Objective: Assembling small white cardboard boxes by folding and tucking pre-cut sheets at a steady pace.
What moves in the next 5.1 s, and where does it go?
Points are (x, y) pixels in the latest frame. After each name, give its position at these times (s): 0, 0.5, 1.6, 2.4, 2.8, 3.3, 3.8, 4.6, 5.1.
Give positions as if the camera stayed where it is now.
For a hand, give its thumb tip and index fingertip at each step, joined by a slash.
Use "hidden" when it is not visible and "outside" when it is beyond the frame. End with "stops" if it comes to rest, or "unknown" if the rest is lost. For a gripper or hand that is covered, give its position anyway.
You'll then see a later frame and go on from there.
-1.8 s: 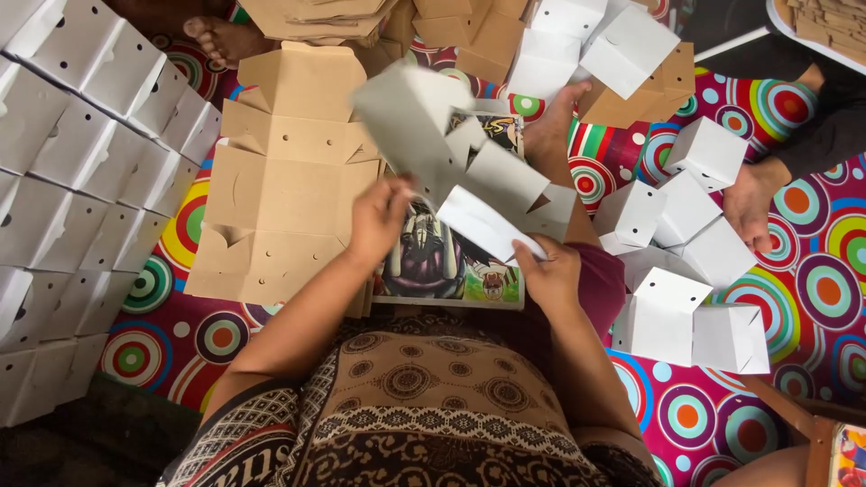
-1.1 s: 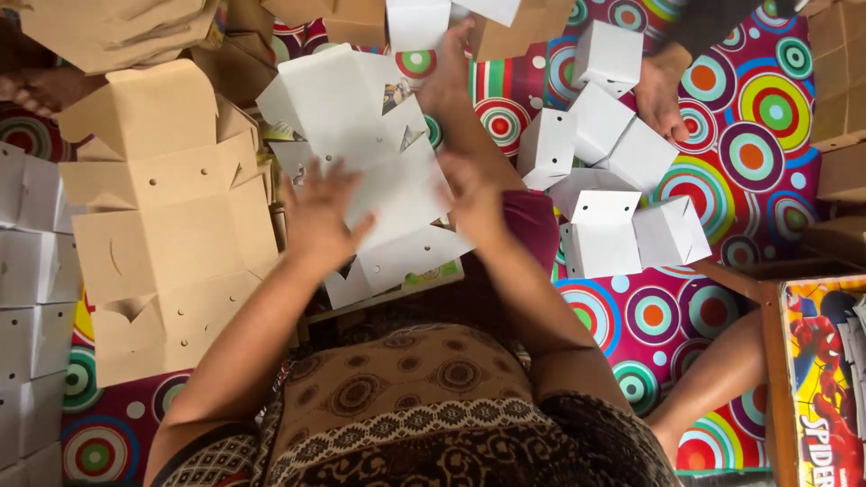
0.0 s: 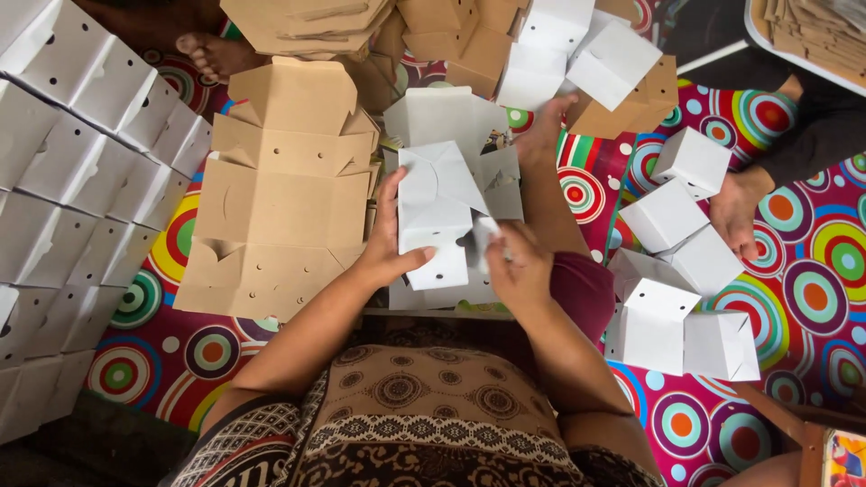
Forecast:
white cardboard box: (441, 214) (458, 241) (407, 170) (444, 155) (452, 177) (465, 190) (461, 183) (447, 142) (447, 142)
white cardboard box: (639, 269) (639, 269) (639, 269) (639, 269) (639, 269) (639, 269) (637, 263) (474, 212) (456, 212)
left hand: (436, 252)/(404, 170) (435, 256)/(427, 187) (386, 218)/(320, 173) (422, 218)/(423, 211) (392, 164)/(389, 168) (375, 145)/(381, 115) (442, 250)/(439, 200) (445, 259)/(455, 203) (447, 265)/(406, 185)
right hand: (493, 235)/(483, 233) (524, 193)/(516, 196) (482, 241)/(495, 253) (458, 220)/(455, 224) (540, 216)/(535, 219) (405, 315)/(389, 301) (606, 292)/(649, 243) (544, 218)/(498, 220) (531, 226)/(533, 194)

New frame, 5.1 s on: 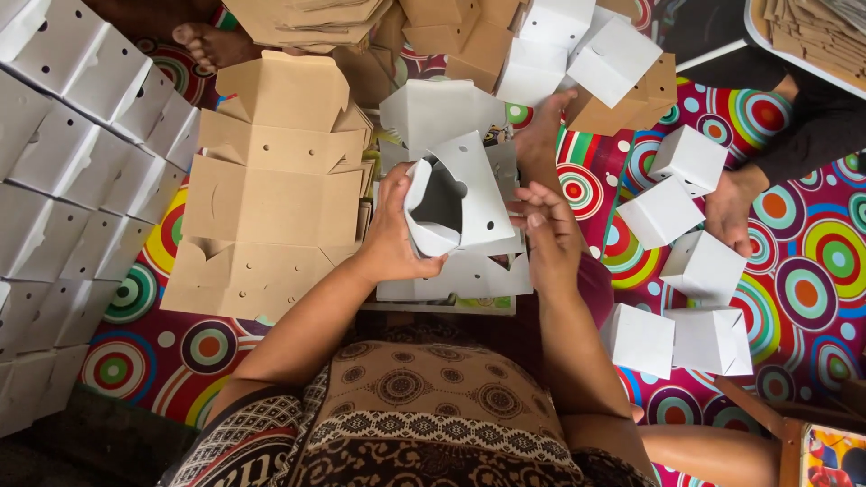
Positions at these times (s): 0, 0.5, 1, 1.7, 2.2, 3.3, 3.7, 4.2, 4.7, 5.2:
white cardboard box: (457, 200) (469, 239) (431, 201) (469, 177) (411, 145) (456, 153) (451, 146) (472, 165) stops
left hand: (448, 254)/(407, 172) (442, 268)/(478, 224) (392, 220)/(421, 200) (378, 217)/(443, 223) (374, 211)/(420, 184) (471, 205)/(448, 153) (422, 197)/(410, 150) (409, 165)/(399, 114) (453, 197)/(463, 187) (421, 155)/(418, 156)
right hand: (532, 215)/(535, 183) (482, 220)/(464, 219) (485, 214)/(485, 205) (527, 169)/(530, 174) (515, 192)/(519, 194) (489, 215)/(481, 217) (513, 210)/(502, 214) (465, 260)/(465, 259) (483, 208)/(481, 210) (494, 213)/(492, 213)

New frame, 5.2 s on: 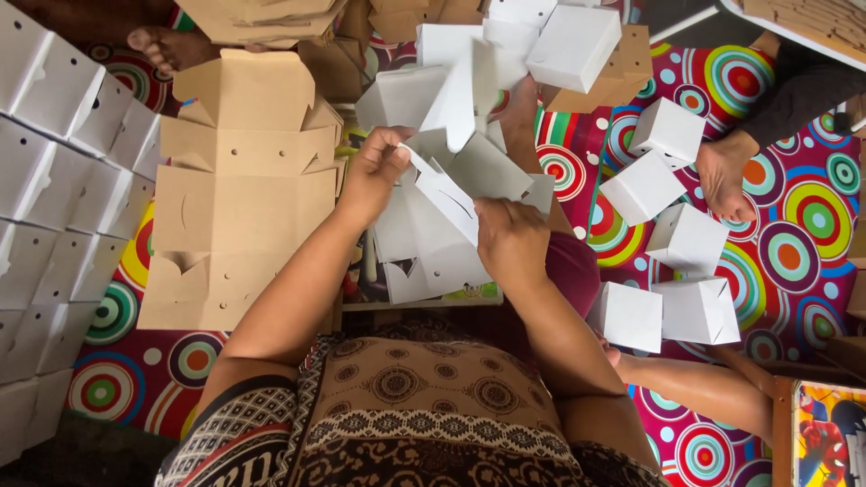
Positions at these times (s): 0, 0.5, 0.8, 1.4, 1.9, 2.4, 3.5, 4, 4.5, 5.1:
white cardboard box: (460, 156) (470, 164) (444, 165) (468, 153) (440, 153) stops
white cardboard box: (628, 317) (628, 317) (628, 317) (628, 317) (653, 307) (612, 256) (638, 203) (440, 217) (466, 226) (448, 217)
left hand: (404, 148)/(401, 149) (397, 145)/(382, 107) (370, 157)/(343, 98) (462, 239)/(457, 181) (444, 251)/(444, 189) (457, 246)/(458, 197) (482, 272)/(467, 171) (424, 241)/(410, 199) (417, 236)/(445, 242) (370, 221)/(446, 234)
right hand: (480, 203)/(478, 204) (402, 303)/(409, 224) (493, 214)/(510, 187) (526, 229)/(543, 211) (564, 120)/(560, 126) (550, 72)/(527, 71) (545, 158)/(531, 153) (491, 245)/(500, 224) (548, 192)/(564, 194) (495, 215)/(495, 225)

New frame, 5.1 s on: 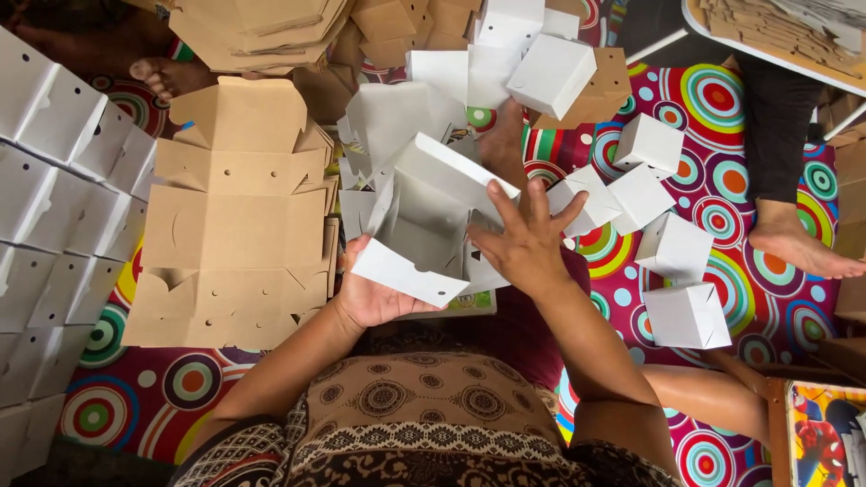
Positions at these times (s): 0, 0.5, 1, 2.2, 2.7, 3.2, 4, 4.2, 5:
white cardboard box: (430, 223) (456, 175) (455, 172) (375, 209) (401, 236) (407, 229) (410, 172) (418, 177) (427, 177)
left hand: (356, 230)/(432, 240) (370, 218)/(432, 227) (364, 217)/(406, 210) (395, 243)/(384, 215) (431, 252)/(380, 203) (419, 247)/(377, 205) (383, 208)/(368, 199) (402, 231)/(360, 193) (439, 301)/(438, 256)
right hand: (478, 220)/(478, 230) (474, 233)/(467, 224) (501, 223)/(495, 227) (426, 229)/(421, 225) (416, 202)/(428, 215) (418, 215)/(430, 201) (436, 288)/(428, 245) (434, 278)/(423, 259) (576, 216)/(621, 187)

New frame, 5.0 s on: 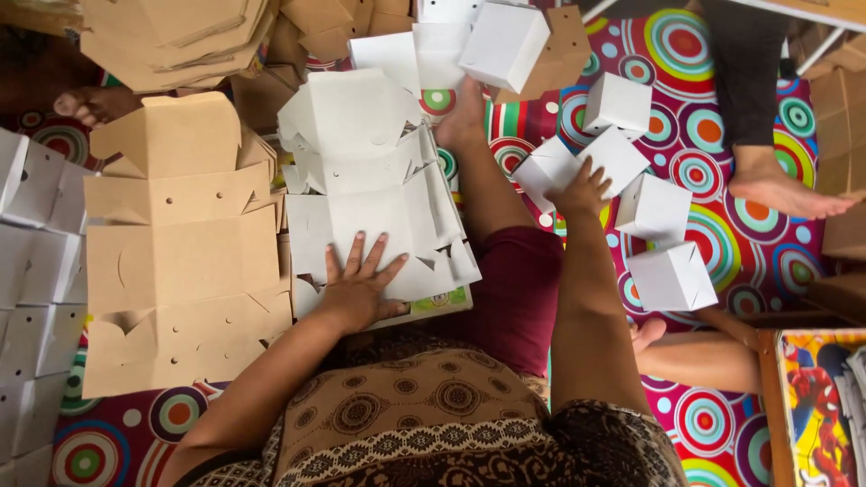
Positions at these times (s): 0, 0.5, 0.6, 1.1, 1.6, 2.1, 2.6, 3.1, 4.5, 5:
white cardboard box: (549, 173) (485, 185) (441, 277) (342, 256) (345, 232) (334, 202) (335, 203) (343, 193) (313, 194) (330, 196)
left hand: (410, 306)/(404, 259) (376, 237)/(363, 168) (352, 246)/(388, 194) (345, 266)/(327, 201) (309, 256)/(284, 204) (270, 235)/(307, 215) (276, 237)/(316, 211) (299, 240)/(323, 219) (352, 252)/(352, 222) (347, 236)/(348, 239)
right hand: (546, 193)/(587, 157) (549, 184)/(531, 128) (508, 229)/(468, 166) (387, 280)/(376, 213) (428, 216)/(434, 175) (440, 184)/(449, 179) (402, 225)/(418, 228) (426, 214)/(432, 220) (374, 238)/(368, 245) (432, 199)/(432, 200)

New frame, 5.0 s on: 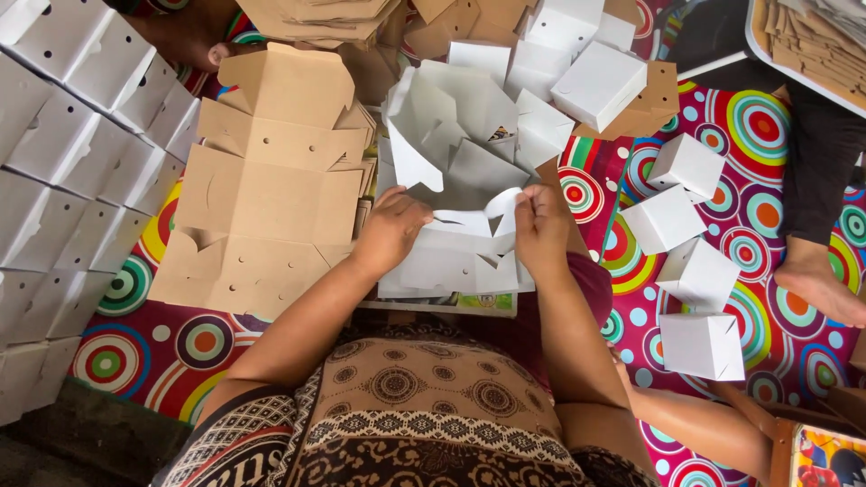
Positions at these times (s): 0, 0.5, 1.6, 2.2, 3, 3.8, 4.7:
white cardboard box: (453, 162) (478, 173) (463, 196) (451, 126) stops
white cardboard box: (541, 129) (541, 129) (553, 126) (468, 259) (438, 211) (433, 161) (448, 147)
left hand: (432, 210)/(431, 213) (387, 130)/(377, 125) (469, 331)/(481, 286) (414, 228)/(470, 237) (439, 266)/(417, 186) (348, 176)/(389, 179) (461, 254)/(411, 196)
right hand: (520, 197)/(519, 198) (471, 294)/(461, 285) (541, 146)/(580, 109) (504, 235)/(479, 194) (499, 201)/(489, 197) (478, 222)/(486, 228) (461, 205)/(463, 192)

